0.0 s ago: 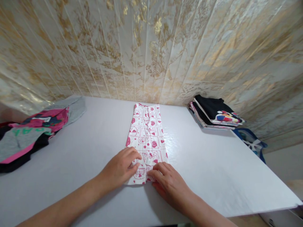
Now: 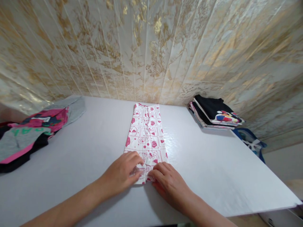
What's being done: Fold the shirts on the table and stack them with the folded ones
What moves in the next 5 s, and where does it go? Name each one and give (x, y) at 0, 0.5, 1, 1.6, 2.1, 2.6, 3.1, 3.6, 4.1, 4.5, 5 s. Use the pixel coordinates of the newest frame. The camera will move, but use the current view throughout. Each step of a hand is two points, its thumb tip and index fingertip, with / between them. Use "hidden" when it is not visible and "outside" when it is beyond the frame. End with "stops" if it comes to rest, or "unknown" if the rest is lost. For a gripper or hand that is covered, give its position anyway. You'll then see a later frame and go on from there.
white shirt with pink print and collar: (147, 140) (146, 140) (146, 141) (146, 136) (146, 134) (147, 135) (147, 135) (147, 134) stops
left hand: (139, 170)/(142, 166) (142, 181)/(147, 176) (145, 180)/(145, 184) (149, 116)/(148, 119) (142, 115)/(145, 110) (135, 115)/(136, 115) (132, 117)/(131, 116) (133, 113)/(133, 113) (133, 112)/(132, 113) (132, 113)/(132, 110) (132, 116)/(133, 114)
right hand: (156, 181)/(149, 178) (155, 175)/(151, 175) (159, 178)/(153, 181) (158, 114)/(155, 113) (158, 116)/(158, 113) (157, 116)/(156, 116) (157, 115)/(156, 117) (157, 115)/(155, 116) (156, 113)/(157, 116) (157, 114)/(157, 115) (158, 114)/(158, 112)

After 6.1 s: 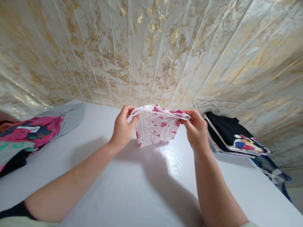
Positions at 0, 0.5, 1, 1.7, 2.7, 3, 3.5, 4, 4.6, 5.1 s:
white shirt with pink print and collar: (156, 125) (156, 154) (153, 152) (155, 152) (155, 144) (152, 159) stops
left hand: (138, 116)/(137, 112) (137, 166)/(140, 168) (151, 157)/(149, 144) (147, 132)/(148, 126) (148, 162)/(148, 168) (149, 152)/(153, 145) (155, 148)/(157, 140) (152, 143)/(155, 137) (138, 135)/(139, 132) (138, 133)/(138, 133)
right hand: (181, 117)/(180, 115) (190, 163)/(181, 162) (157, 153)/(159, 142) (163, 138)/(168, 130) (144, 160)/(143, 153) (152, 161)/(149, 157) (168, 136)/(165, 133) (168, 135)/(167, 130) (170, 139)/(166, 135) (168, 137)/(166, 137)

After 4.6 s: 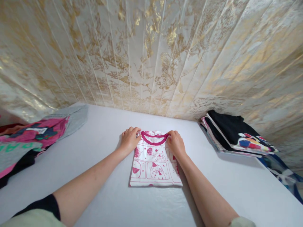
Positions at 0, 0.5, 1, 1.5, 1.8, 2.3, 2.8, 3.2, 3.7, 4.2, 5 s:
left hand: (139, 135)/(140, 132) (139, 133)/(139, 133) (138, 133)/(139, 134) (138, 134)/(139, 133) (139, 133)/(140, 133) (150, 139)/(152, 139) (164, 165)/(165, 153) (166, 168)/(167, 154) (156, 154)/(157, 144) (160, 155)/(159, 142) (161, 155)/(162, 143)
right hand: (171, 138)/(167, 135) (168, 137)/(167, 136) (167, 136)/(166, 136) (169, 137)/(166, 135) (169, 137)/(165, 135) (167, 135)/(164, 132) (158, 139)/(156, 137) (164, 134)/(162, 134) (157, 138)/(152, 138) (170, 135)/(166, 132) (175, 136)/(173, 135)

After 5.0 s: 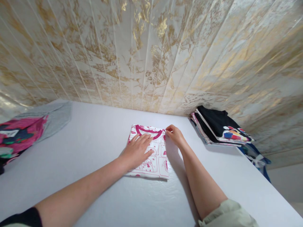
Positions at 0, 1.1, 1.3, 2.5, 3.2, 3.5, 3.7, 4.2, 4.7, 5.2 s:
left hand: (154, 152)/(155, 139) (165, 183)/(169, 164) unknown
right hand: (167, 132)/(165, 132) (168, 133)/(165, 132) (166, 134)/(163, 133) (168, 132)/(166, 132) (149, 131)/(148, 131) (140, 126)/(140, 124) (138, 125)/(137, 126) (139, 124)/(137, 121) (138, 125)/(135, 124) (137, 149)/(126, 147)

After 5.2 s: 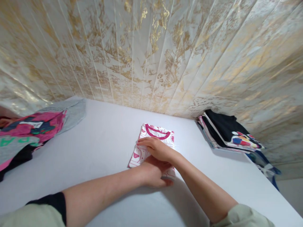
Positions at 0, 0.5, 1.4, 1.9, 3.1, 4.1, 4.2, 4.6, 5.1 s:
white shirt with pink print and collar: (154, 149) (155, 149) (154, 149) (156, 149) (155, 149) (155, 156) (155, 158) (155, 159) (153, 158)
left hand: (172, 183)/(173, 167) (176, 185)/(178, 164) (175, 184)/(177, 164) (157, 151)/(157, 141) (145, 155)/(142, 140) (164, 206)/(168, 182) (165, 207)/(168, 185) (162, 198)/(166, 184) (139, 132)/(140, 130)
right hand: (147, 146)/(136, 144) (175, 135)/(173, 132) (176, 138)/(172, 137) (172, 151)/(171, 141) (162, 151)/(166, 140) (167, 150)/(164, 143) (167, 143)/(163, 137) (159, 132)/(157, 131) (172, 137)/(171, 138)

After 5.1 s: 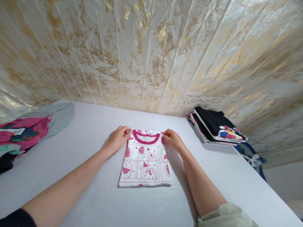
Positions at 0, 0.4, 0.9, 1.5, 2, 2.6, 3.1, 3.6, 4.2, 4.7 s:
white shirt with pink print and collar: (145, 158) (147, 158) (147, 156) (147, 155) (148, 153) (146, 151) (145, 151) (145, 152) (145, 152) (146, 155)
left hand: (130, 132)/(132, 130) (130, 134)/(130, 133) (130, 131)/(131, 131) (141, 137)/(144, 139) (159, 170)/(158, 153) (149, 156)/(149, 142) (160, 173)/(162, 159) (130, 134)/(125, 133) (133, 135)/(130, 136) (143, 141)/(144, 137)
right hand: (164, 136)/(163, 136) (163, 135)/(164, 136) (162, 133)/(162, 134) (162, 132)/(160, 131) (155, 137)/(149, 133) (159, 136)/(159, 128) (159, 136)/(160, 128) (161, 136)/(164, 138) (160, 138)/(160, 136) (152, 142)/(150, 145)

